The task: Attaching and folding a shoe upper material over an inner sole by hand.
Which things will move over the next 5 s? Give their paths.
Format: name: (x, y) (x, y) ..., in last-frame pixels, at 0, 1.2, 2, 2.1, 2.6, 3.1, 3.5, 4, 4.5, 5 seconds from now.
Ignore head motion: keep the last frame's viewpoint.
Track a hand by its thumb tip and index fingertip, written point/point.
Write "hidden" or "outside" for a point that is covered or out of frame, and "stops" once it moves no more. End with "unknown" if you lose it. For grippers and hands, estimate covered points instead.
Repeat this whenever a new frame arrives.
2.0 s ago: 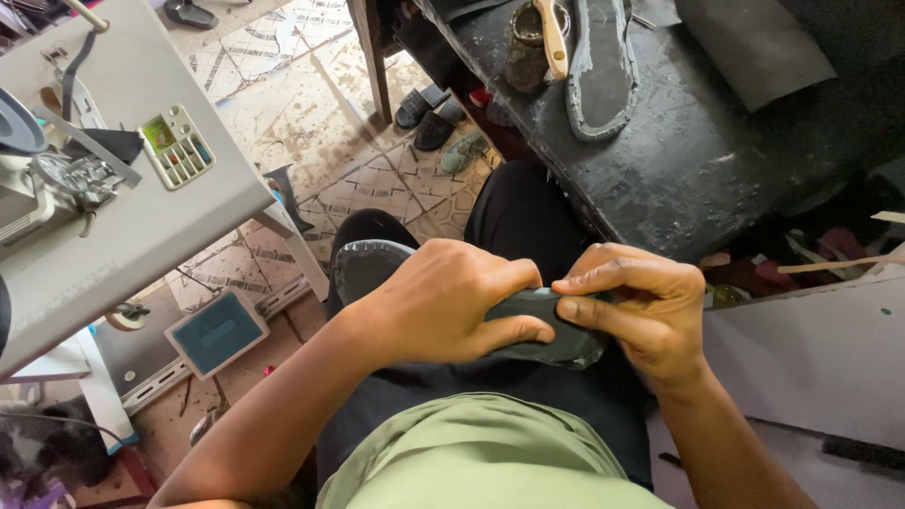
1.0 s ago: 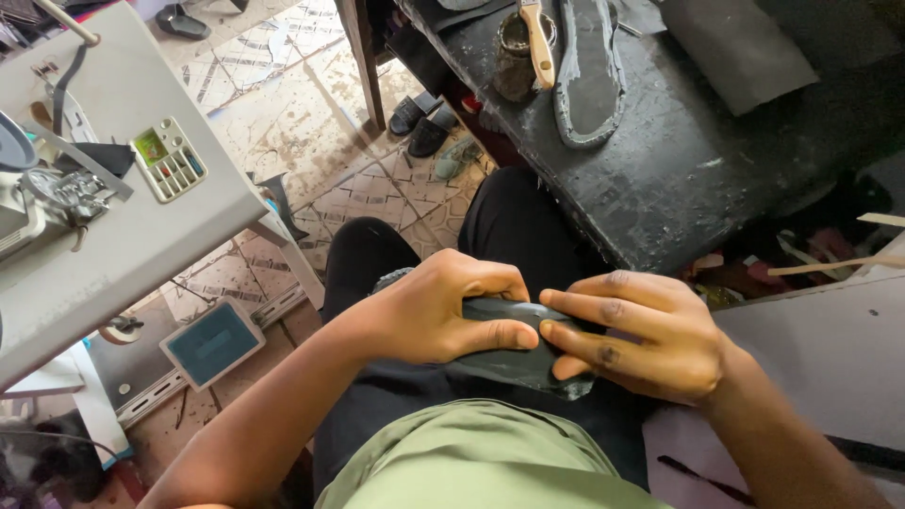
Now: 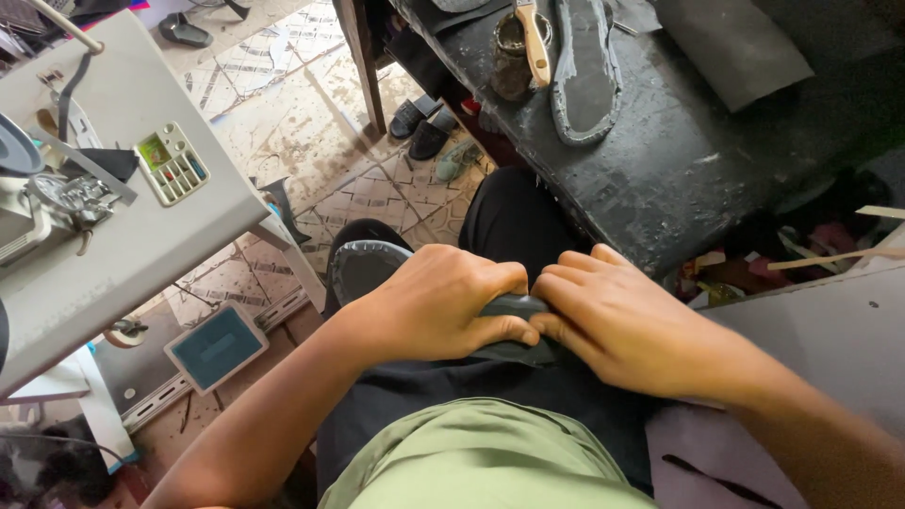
dark inner sole wrapped in grey material: (502, 311) (511, 344) (508, 343) (508, 343) (504, 326) (488, 330) (496, 341) (503, 350) (498, 354) (498, 361)
left hand: (533, 347)/(510, 299) (546, 318)/(536, 304) (547, 312)/(542, 304) (545, 310)/(541, 303) (534, 294)/(525, 285) (532, 287)/(527, 302) (532, 304)/(512, 301) (531, 322)/(503, 313) (526, 322)/(505, 320) (527, 328)/(505, 326)
right hand: (540, 327)/(549, 308) (578, 317)/(573, 291) (598, 330)/(576, 308) (600, 345)/(571, 313) (599, 298)/(594, 241) (566, 296)/(581, 246) (560, 312)/(555, 271) (568, 330)/(550, 294) (548, 318)/(547, 296) (558, 311)/(552, 303)

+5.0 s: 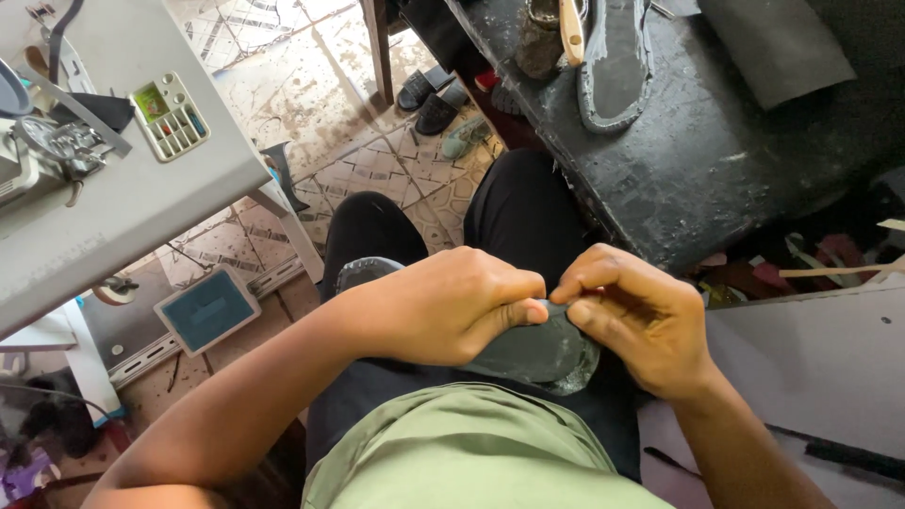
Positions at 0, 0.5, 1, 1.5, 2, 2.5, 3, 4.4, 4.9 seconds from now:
dark inner sole wrapped in grey material: (509, 352) (511, 346) (509, 356) (510, 356) (510, 359) (502, 334) (510, 326) (498, 329) (504, 344)
left hand: (543, 320)/(518, 316) (539, 317)/(507, 309) (543, 329)/(512, 319) (544, 325)/(522, 319) (544, 327)/(528, 318) (533, 296)/(515, 291) (534, 299)/(502, 289) (516, 298)/(500, 291) (531, 308)/(511, 302)
right hand: (574, 303)/(568, 294) (568, 323)/(561, 292) (569, 333)/(571, 309) (573, 340)/(575, 317) (586, 352)/(569, 331) (559, 390)/(562, 340) (550, 288)/(553, 281) (566, 313)/(565, 266) (568, 319)/(578, 297)

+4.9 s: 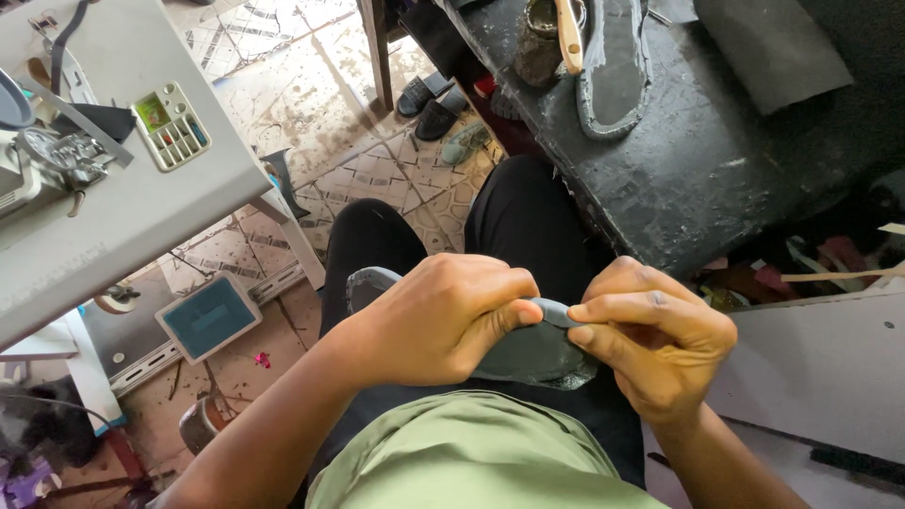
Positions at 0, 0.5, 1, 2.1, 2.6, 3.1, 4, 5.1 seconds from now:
left hand: (536, 318)/(516, 312) (538, 321)/(513, 321) (531, 307)/(515, 311) (535, 297)/(525, 300) (533, 300)/(528, 289) (528, 299)/(528, 291) (532, 319)/(529, 301) (532, 325)/(529, 309)
right hand: (572, 328)/(582, 307) (573, 353)/(575, 327) (573, 381)/(567, 334) (590, 316)/(590, 288) (567, 294)/(578, 287) (565, 323)/(551, 284) (566, 298)/(562, 302) (579, 311)/(565, 310)

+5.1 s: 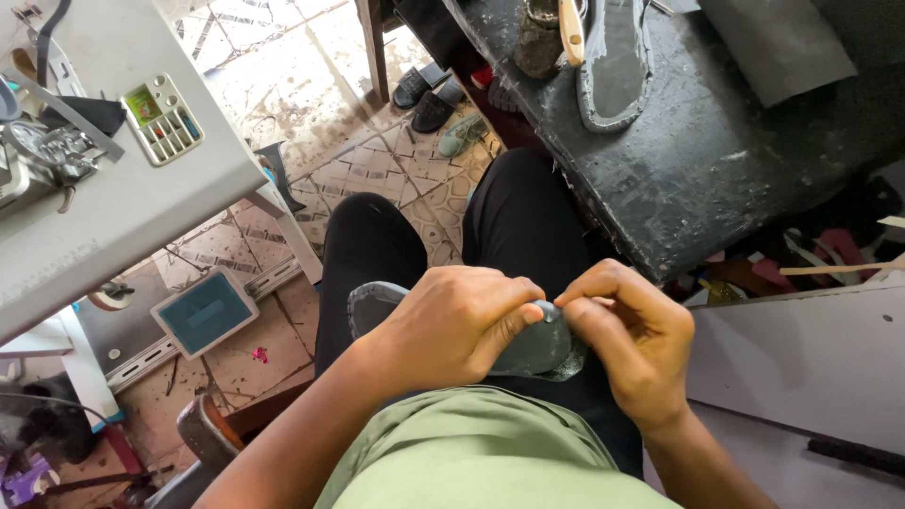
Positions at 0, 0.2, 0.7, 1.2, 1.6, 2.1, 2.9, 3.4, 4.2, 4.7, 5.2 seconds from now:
dark inner sole wrapped in grey material: (519, 352) (516, 342) (518, 355) (522, 364) (515, 356) (518, 364) (518, 366) (518, 361) (522, 347) (529, 358) (521, 267)
left hand: (539, 319)/(535, 303) (529, 305)/(524, 294) (535, 319)/(532, 302) (544, 334)/(537, 311) (530, 318)/(525, 303) (535, 328)/(528, 312) (544, 327)/(522, 318) (547, 315)/(532, 317) (546, 301)/(534, 300) (542, 314)/(539, 307) (534, 223)/(522, 228)
right hand: (584, 305)/(571, 304) (602, 302)/(570, 284) (578, 326)/(565, 299) (577, 318)/(572, 311) (572, 334)/(563, 299) (574, 335)/(571, 317) (575, 346)/(577, 327) (587, 366)/(573, 328) (581, 362)/(562, 330) (610, 375)/(551, 367) outside/(574, 490)

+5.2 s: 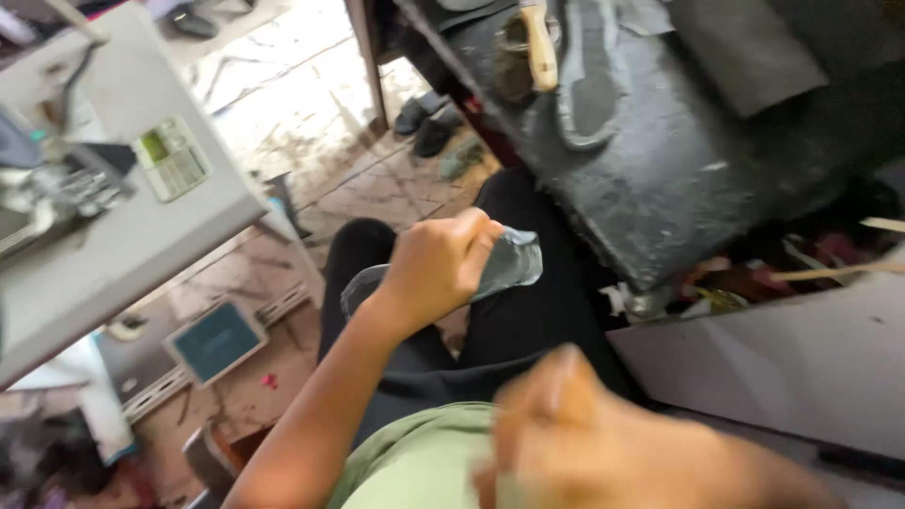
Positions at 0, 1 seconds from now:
dark inner sole wrapped in grey material: (488, 274) (487, 316)
left hand: (496, 232)/(487, 237) (511, 261)/(503, 258)
right hand: (536, 505)/(531, 484) (533, 260)/(527, 242)

